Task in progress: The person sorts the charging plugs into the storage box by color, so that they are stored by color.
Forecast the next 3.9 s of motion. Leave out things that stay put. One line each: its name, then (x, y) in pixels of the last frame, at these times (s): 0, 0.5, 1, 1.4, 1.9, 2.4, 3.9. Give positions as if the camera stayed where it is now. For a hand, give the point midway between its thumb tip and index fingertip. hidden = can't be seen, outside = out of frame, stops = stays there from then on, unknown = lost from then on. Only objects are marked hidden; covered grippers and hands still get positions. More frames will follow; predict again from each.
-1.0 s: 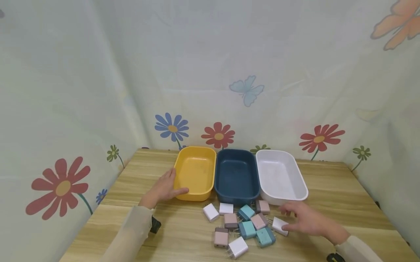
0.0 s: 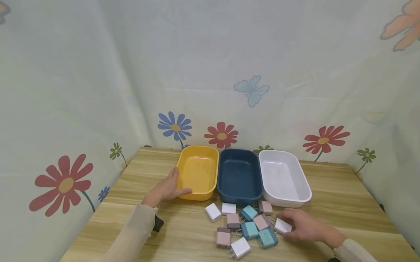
white charging plug: (283, 226) (283, 218) (275, 210) (265, 202) (256, 194) (246, 188) (219, 180)
right hand: (273, 224) (272, 215) (264, 207) (254, 201) (246, 192) (237, 186) (210, 180)

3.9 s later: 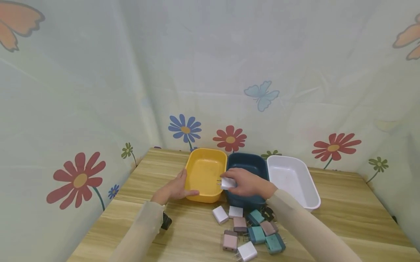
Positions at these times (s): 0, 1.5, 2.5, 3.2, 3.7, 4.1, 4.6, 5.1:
white charging plug: (228, 183) (221, 177) (218, 172) (218, 169) (211, 173) stops
right hand: (219, 182) (214, 176) (213, 171) (213, 168) (217, 166) (224, 163) (236, 171) (240, 194)

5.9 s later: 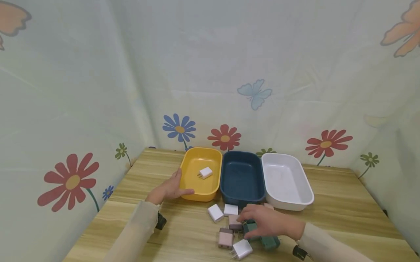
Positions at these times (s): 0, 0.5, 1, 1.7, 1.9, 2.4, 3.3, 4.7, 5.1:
white charging plug: (242, 249) (242, 249) (242, 248) (242, 247) (241, 242) (241, 228) (238, 206) (224, 182) (220, 177)
right hand: (236, 228) (236, 243) (236, 246) (235, 244) (235, 241) (233, 226) (230, 205) (217, 182) (213, 177)

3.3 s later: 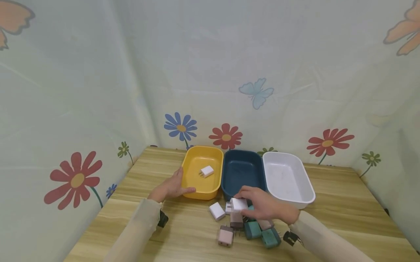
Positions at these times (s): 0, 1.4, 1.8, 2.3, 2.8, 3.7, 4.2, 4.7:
white charging plug: (239, 205) (225, 181) (221, 176) (214, 173) (213, 174) (213, 172) (208, 178) (208, 178)
right hand: (231, 204) (218, 180) (214, 176) (208, 173) (208, 174) (207, 173) (211, 169) (215, 169)

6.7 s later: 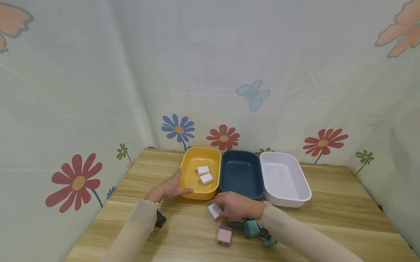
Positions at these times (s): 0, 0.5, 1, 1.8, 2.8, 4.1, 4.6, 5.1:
white charging plug: (215, 211) (215, 212) (214, 213) (214, 213) (217, 190) (211, 181) (205, 181) (202, 182)
right hand: (211, 207) (208, 209) (208, 210) (209, 210) (211, 190) (205, 180) (201, 182) (197, 183)

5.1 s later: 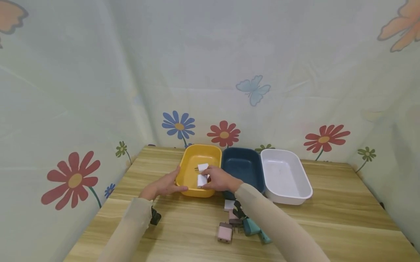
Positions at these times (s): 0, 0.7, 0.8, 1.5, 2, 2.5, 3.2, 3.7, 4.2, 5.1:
white charging plug: (202, 180) (198, 180) (197, 180) (193, 183) stops
white charging plug: (229, 205) (229, 205) (229, 205) (229, 205) (229, 205) (229, 205) (229, 205) (230, 205) (224, 206) (221, 206)
right hand: (197, 181) (193, 181) (192, 180) (204, 176) (220, 180) (225, 192) (229, 203) (228, 205) (222, 206) (220, 207)

